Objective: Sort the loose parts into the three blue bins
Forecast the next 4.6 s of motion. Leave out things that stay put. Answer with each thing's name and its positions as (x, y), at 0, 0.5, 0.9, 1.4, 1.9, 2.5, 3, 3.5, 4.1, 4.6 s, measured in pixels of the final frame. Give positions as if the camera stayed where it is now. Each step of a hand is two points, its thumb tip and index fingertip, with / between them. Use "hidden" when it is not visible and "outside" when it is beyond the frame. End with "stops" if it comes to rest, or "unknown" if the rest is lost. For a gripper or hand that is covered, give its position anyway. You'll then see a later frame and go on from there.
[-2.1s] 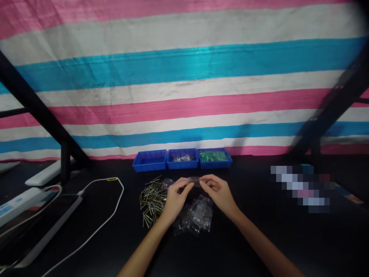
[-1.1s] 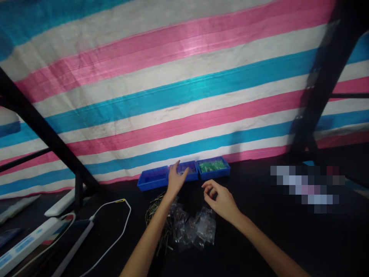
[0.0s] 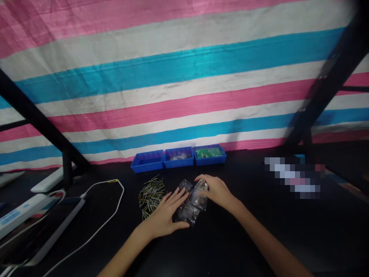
small clear bag of parts: (201, 187) (204, 180) (194, 184) (186, 181) (169, 155) hidden hidden hidden hidden hidden
small clear bag of parts: hidden hidden hidden (172, 214) (172, 214) (176, 210) (182, 199) (187, 191) (185, 185) (187, 186)
pile of small clear bags: (191, 205) (196, 190) (192, 194) stops
left hand: (189, 228)/(191, 193) (200, 207)/(198, 183) (190, 185)/(191, 184) (184, 182)/(184, 184) (171, 155)/(168, 153) (179, 180)/(181, 176) (174, 180)/(177, 179) (187, 190)/(191, 190) (181, 187)/(183, 182) (183, 187)/(184, 184)
right hand: (201, 193)/(196, 183) (206, 176)/(203, 164) (191, 189)/(190, 170) (192, 183)/(190, 180) (195, 181)/(192, 175) (174, 237)/(169, 221) (181, 210)/(171, 207) (192, 186)/(190, 176) (193, 186)/(189, 190) (194, 184)/(190, 184)

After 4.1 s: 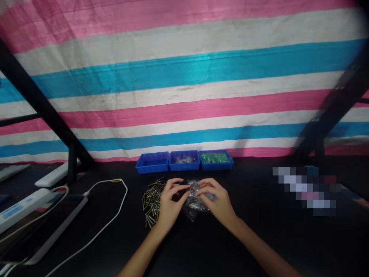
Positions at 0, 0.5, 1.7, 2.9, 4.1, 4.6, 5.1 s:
small clear bag of parts: (193, 190) (195, 191) (186, 159) (185, 160) hidden hidden hidden
small clear bag of parts: hidden hidden hidden hidden hidden (206, 188) (198, 189)
pile of small clear bags: (199, 204) (199, 204) (199, 204) (202, 204) (205, 210) stops
left hand: (189, 192)/(190, 187) (191, 192)/(192, 189) (186, 159)/(183, 153) (184, 164)/(187, 162) (211, 162)/(210, 163) (204, 180)/(205, 177) (197, 190)/(198, 188)
right hand: (202, 193)/(197, 196) (202, 190)/(198, 190) (207, 186)/(203, 184) (203, 199)/(203, 187) (202, 202)/(203, 190) (207, 189)/(204, 180) (201, 190)/(198, 187)

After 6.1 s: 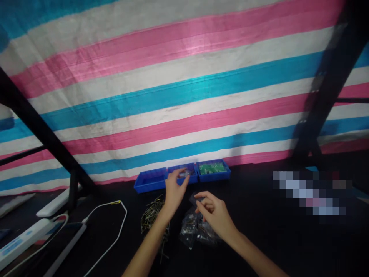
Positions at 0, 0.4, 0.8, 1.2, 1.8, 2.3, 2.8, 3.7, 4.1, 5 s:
small clear bag of parts: hidden hidden hidden (198, 206) (194, 203) (191, 198) (173, 176) hidden hidden hidden
small clear bag of parts: hidden hidden hidden hidden hidden hidden hidden (198, 207) (194, 209) (184, 171)
left hand: (188, 177)/(187, 170) (195, 207)/(197, 201) (196, 207)/(200, 203) (194, 206)/(194, 197) (195, 201)/(193, 201) (186, 191)/(186, 191) (178, 177)/(174, 169) (195, 213)/(196, 210) (190, 208)/(190, 207) (182, 168)/(178, 162)
right hand: (197, 203)/(194, 199) (197, 206)/(193, 201) (203, 202)/(199, 198) (206, 204)/(203, 197) (200, 200)/(196, 198) (203, 198)/(199, 193) (205, 202)/(202, 199) (200, 208)/(199, 199) (196, 209)/(195, 203) (207, 203)/(204, 202)

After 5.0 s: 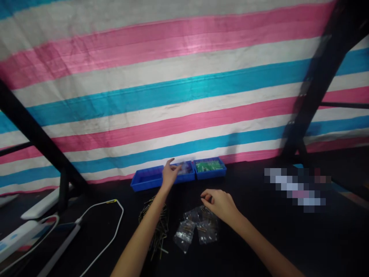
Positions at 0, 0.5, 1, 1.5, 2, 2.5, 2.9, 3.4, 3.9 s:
small clear bag of parts: hidden hidden hidden (204, 205) (190, 205) (179, 185) (179, 172) hidden hidden
small clear bag of parts: hidden hidden hidden hidden hidden hidden hidden (206, 208) (195, 206)
left hand: (181, 166)/(175, 160) (188, 222)/(190, 208) (197, 258)/(194, 237) (192, 207)/(193, 201) (188, 203)/(187, 202) (178, 185)/(178, 186) (178, 183)/(175, 171) (197, 239)/(195, 199) (190, 207)/(191, 199)
right hand: (205, 200)/(202, 198) (204, 210)/(206, 199) (207, 218)/(205, 206) (204, 196)/(202, 196) (192, 207)/(189, 201) (196, 199)/(193, 192) (202, 193)/(199, 191) (206, 215)/(204, 205) (199, 200)/(196, 201)

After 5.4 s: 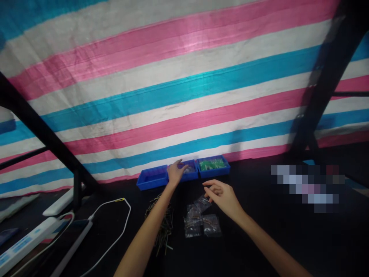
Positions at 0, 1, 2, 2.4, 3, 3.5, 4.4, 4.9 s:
small clear bag of parts: hidden (195, 204) (178, 176) (184, 169) hidden hidden hidden hidden
small clear bag of parts: hidden hidden hidden hidden (197, 212) (197, 214) (194, 204) (193, 191)
left hand: (188, 164)/(184, 160) (194, 204)/(193, 200) (176, 177)/(173, 171) (181, 171)/(180, 166) (195, 211)/(193, 206) (195, 210)/(194, 209) (194, 204)/(194, 200) (188, 190)/(188, 186)
right hand: (205, 189)/(203, 187) (196, 207)/(196, 203) (200, 199)/(197, 195) (200, 201)/(198, 196) (197, 216)/(196, 206) (199, 210)/(198, 206) (196, 200)/(196, 197) (203, 198)/(202, 203)

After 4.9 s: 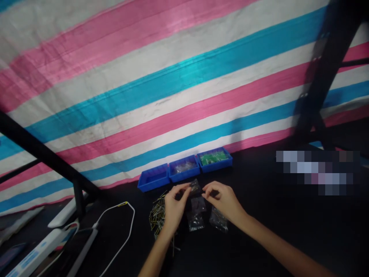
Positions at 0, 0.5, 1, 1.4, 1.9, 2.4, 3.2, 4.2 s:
small clear bag of parts: (195, 188) (189, 163) hidden hidden hidden hidden hidden hidden
small clear bag of parts: (219, 220) (219, 220) (204, 203) (204, 201) (198, 202) (180, 172) hidden hidden
small clear bag of parts: hidden hidden hidden hidden hidden (208, 202) (200, 193) (185, 166)
left hand: (190, 187)/(190, 184) (188, 160)/(185, 155) (200, 199)/(200, 196) (198, 201)/(196, 194) (198, 203)/(198, 203) (176, 172)/(175, 170) (201, 193)/(201, 192) (190, 182)/(188, 182)
right hand: (206, 195)/(206, 200) (214, 218)/(207, 199) (206, 204)/(206, 196) (206, 194)/(205, 191) (201, 204)/(200, 202) (206, 204)/(205, 194) (204, 196)/(203, 190) (208, 198)/(203, 194)

